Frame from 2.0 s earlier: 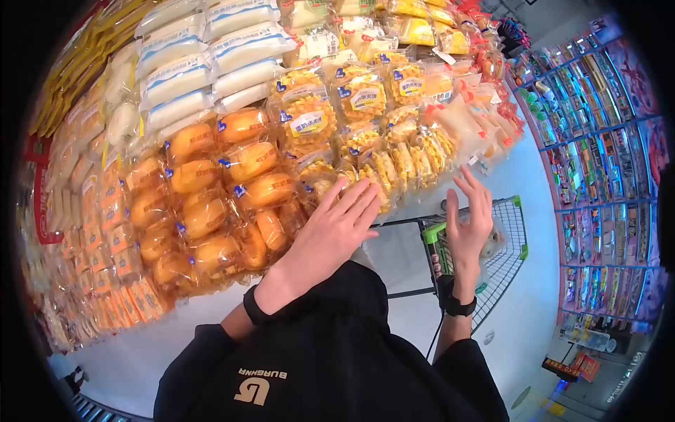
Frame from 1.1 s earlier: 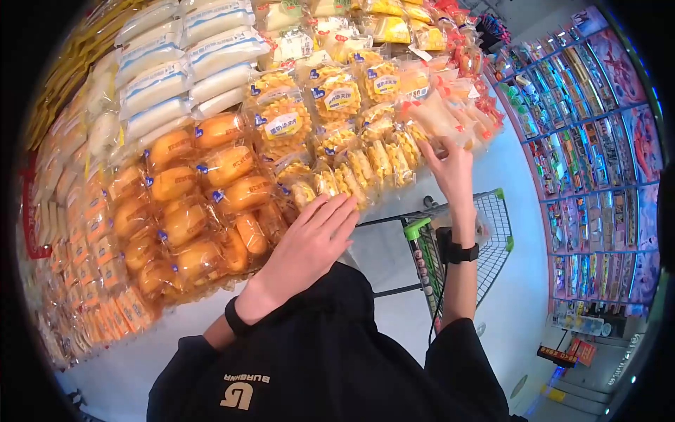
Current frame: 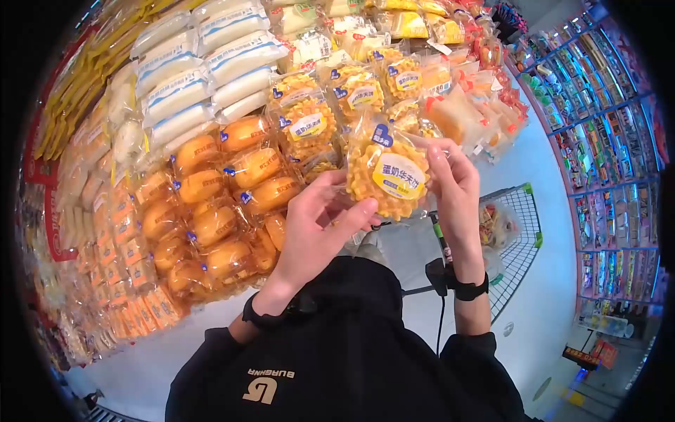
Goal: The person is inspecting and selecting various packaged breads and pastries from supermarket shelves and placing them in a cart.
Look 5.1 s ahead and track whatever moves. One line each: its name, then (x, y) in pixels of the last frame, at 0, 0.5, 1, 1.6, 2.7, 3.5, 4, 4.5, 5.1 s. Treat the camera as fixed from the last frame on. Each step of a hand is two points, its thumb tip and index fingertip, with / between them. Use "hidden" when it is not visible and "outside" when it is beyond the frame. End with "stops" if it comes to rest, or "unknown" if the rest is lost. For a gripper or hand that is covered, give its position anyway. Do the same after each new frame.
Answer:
round waffle in clear wrapper: (388, 174) (384, 173) (378, 162) (381, 165) (414, 147) (448, 130) stops
round waffle in clear wrapper: (407, 159) (407, 159) (407, 159) (407, 159) (407, 159) (407, 159) (407, 159) (408, 153) (419, 153)
left hand: (371, 204)/(364, 174) (363, 197)/(358, 172) (361, 190)/(353, 148) (362, 196)/(352, 146) (366, 206)/(355, 159) (364, 217)/(375, 195) (369, 224)/(381, 201) (390, 230)/(401, 186) (398, 210)/(378, 171)
right hand: (431, 147)/(416, 144) (412, 166)/(416, 139) (370, 206)/(379, 173) (367, 212)/(389, 164) (444, 166)/(450, 156) (459, 152)/(466, 147) (412, 180)/(422, 169) (419, 170)/(422, 161) (470, 156)/(460, 148)

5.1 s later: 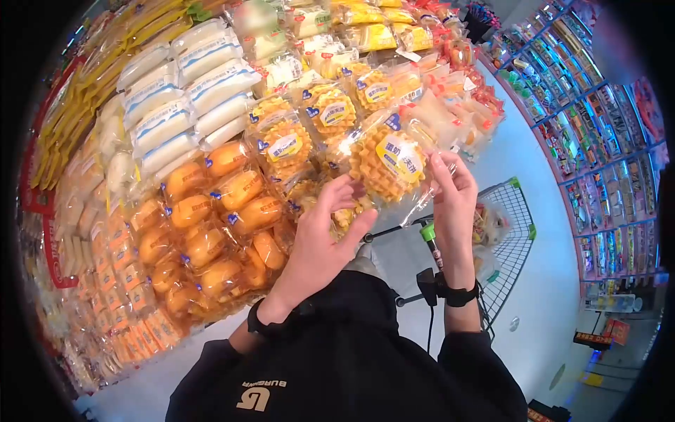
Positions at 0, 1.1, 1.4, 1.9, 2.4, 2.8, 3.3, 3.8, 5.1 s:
round waffle in clear wrapper: (390, 160) (366, 172) (367, 174) (346, 179) (407, 162) (378, 164) (381, 185) stops
left hand: (372, 216)/(351, 182) (364, 208)/(334, 152) (365, 209)/(337, 155) (339, 198)/(331, 168) (365, 233)/(364, 192) (360, 237)/(367, 198) (359, 238)/(364, 197) (365, 243)/(362, 199) (467, 263)/(470, 244)
right hand: (438, 156)/(428, 150) (383, 200)/(377, 180) (385, 200)/(378, 180) (381, 193)/(406, 161) (415, 185)/(434, 165) (388, 189)/(387, 164) (385, 197)/(389, 172) (444, 249)/(456, 240) (455, 293)/(454, 285)

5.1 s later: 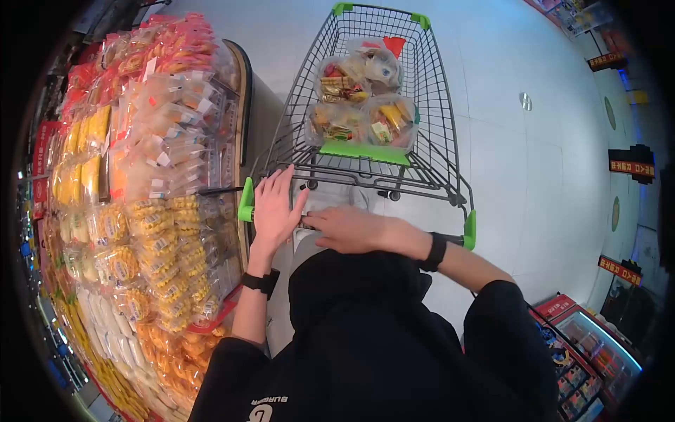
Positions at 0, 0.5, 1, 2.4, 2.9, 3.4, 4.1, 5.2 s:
yellow cake roll packet: (391, 119) (391, 119) (394, 117) (275, 165) (244, 201) (261, 196) (257, 200) (240, 190)
left hand: (305, 191)/(291, 167) (298, 182)/(286, 171) (291, 178)/(282, 164) (213, 210)/(259, 170) (225, 225)/(219, 200) (249, 224)/(228, 193) (240, 223)/(232, 196) (257, 192)/(249, 175)
right hand: (317, 240)/(315, 227) (380, 117)/(376, 112) (387, 120)/(391, 118) (283, 170)/(283, 143) (278, 161)/(269, 149) (299, 157)/(294, 126) (292, 157)/(290, 120) (288, 231)/(253, 217)

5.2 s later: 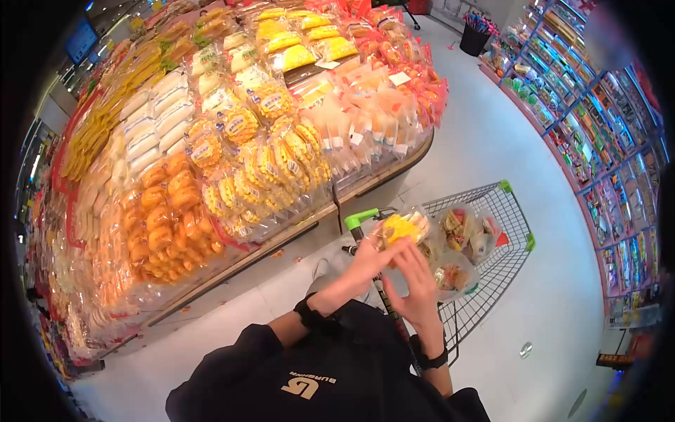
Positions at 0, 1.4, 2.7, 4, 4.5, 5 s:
yellow cake roll packet: (403, 229) (326, 201) (345, 191) (380, 121) (335, 100) (285, 108)
wire shopping cart with green trim: (448, 258) (432, 241) (444, 216) (467, 172) (425, 168) (425, 168)
left hand: (404, 240)/(398, 223) (321, 211)/(327, 189) (340, 197)/(343, 183) (370, 124)/(366, 120) (321, 102)/(328, 99) (270, 113)/(277, 109)
right hand: (390, 274)/(396, 249) (364, 260)/(364, 247) (379, 233)/(381, 210) (421, 183)/(430, 186) (349, 49)/(332, 32) (343, 52)/(326, 39)

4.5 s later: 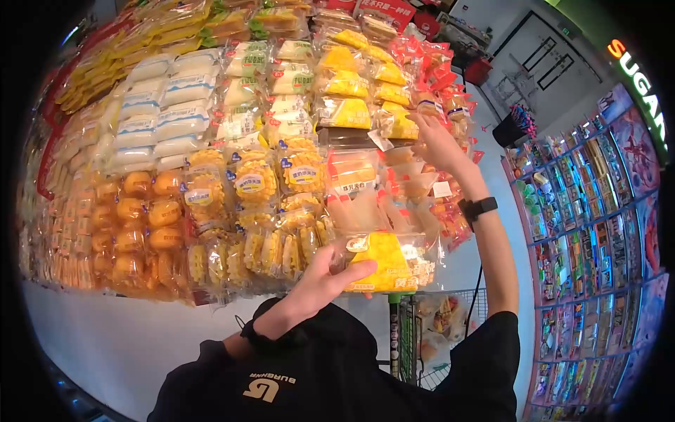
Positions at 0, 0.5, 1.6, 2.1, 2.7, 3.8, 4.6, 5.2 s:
yellow cake roll packet: (386, 263) (326, 245) (303, 235) (303, 227) (309, 236) (343, 242) (326, 229) (318, 221)
yellow cake roll packet: (400, 126) (391, 122) (331, 213) (327, 196) (339, 205) (401, 185) (398, 118) (394, 124)
left hand: (373, 265)/(378, 247) (307, 247)/(314, 227) (321, 233)/(321, 214) (321, 227)/(313, 203) (319, 229)/(313, 206) (327, 240)/(329, 227) (308, 236)/(301, 217) (285, 206)/(308, 209)
right hand: (417, 148)/(411, 118) (403, 134)/(395, 108) (367, 220)/(343, 192) (355, 204)/(360, 179) (369, 199)/(364, 182) (395, 199)/(392, 159) (402, 120)/(397, 102) (347, 221)/(344, 188)

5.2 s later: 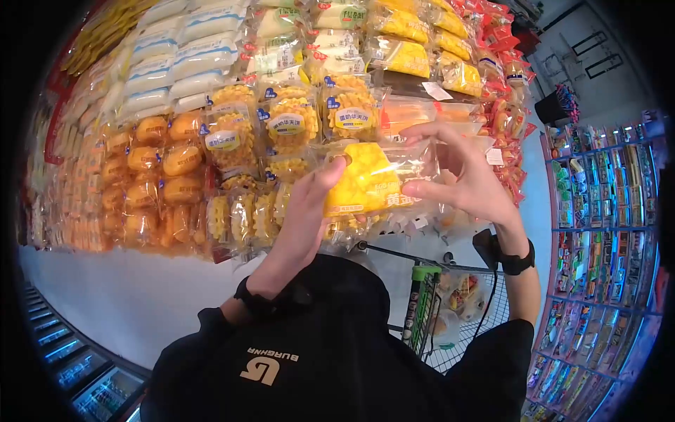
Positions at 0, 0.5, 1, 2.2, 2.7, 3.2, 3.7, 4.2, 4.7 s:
yellow cake roll packet: (373, 178) (375, 197) (371, 219) (425, 191) (408, 189) (446, 164) (460, 181) (447, 173) (430, 73)
left hand: (335, 157)/(360, 162) (366, 212)/(373, 186) (350, 229)/(362, 217) (383, 228)/(388, 174) (383, 235)/(379, 202) (407, 260)/(431, 208) (411, 274)/(442, 237) (400, 246)/(418, 225) (386, 238)/(401, 216)
right hand: (410, 183)/(408, 142) (410, 207)/(418, 166) (416, 226)/(418, 218) (443, 211)/(422, 171) (392, 223)/(421, 168) (464, 152)/(425, 128) (473, 173)/(423, 139) (458, 149)/(446, 128) (419, 74)/(415, 55)

